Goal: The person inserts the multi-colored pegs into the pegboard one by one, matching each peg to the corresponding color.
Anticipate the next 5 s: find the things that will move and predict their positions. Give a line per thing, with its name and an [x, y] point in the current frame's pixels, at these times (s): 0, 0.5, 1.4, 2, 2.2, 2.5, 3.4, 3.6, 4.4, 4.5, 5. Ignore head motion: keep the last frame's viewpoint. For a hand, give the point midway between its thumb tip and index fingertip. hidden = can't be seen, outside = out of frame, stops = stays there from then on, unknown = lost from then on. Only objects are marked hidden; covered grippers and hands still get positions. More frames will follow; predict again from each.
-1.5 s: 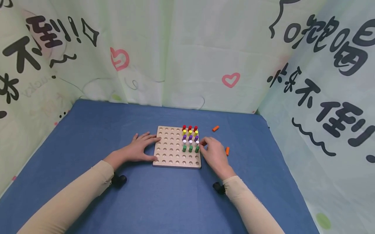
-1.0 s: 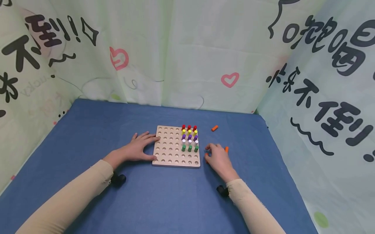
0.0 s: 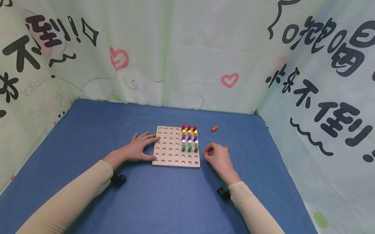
orange peg: [207, 153] [199, 155] [196, 155] stops
orange peg: [227, 149] [227, 149] [227, 149] [227, 149] [227, 149] [227, 149] [226, 149] [226, 150] [221, 149] [221, 149] [217, 144]
right hand: [210, 152] [206, 150] [200, 152] [200, 154] [200, 154] [205, 150] [226, 147] [228, 147] [225, 148] [225, 148] [221, 146]

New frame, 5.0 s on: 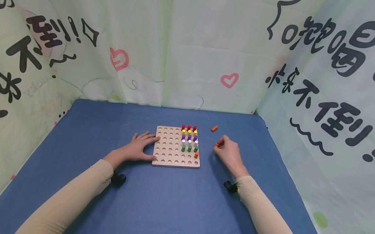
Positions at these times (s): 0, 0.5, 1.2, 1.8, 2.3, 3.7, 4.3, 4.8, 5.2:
orange peg: [217, 144] [206, 147] [192, 151] [190, 155] stops
right hand: [221, 146] [212, 144] [199, 149] [198, 153] [196, 154] [211, 140] [217, 134] stops

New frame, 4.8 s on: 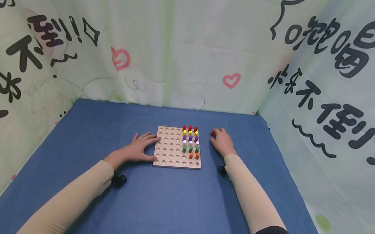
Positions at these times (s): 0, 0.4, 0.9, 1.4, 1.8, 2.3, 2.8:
orange peg: [214, 133] [214, 136] [212, 136] [213, 135] [208, 136] [196, 142] hidden
right hand: [216, 135] [218, 136] [217, 134] [217, 130] [212, 130] [202, 137] unknown

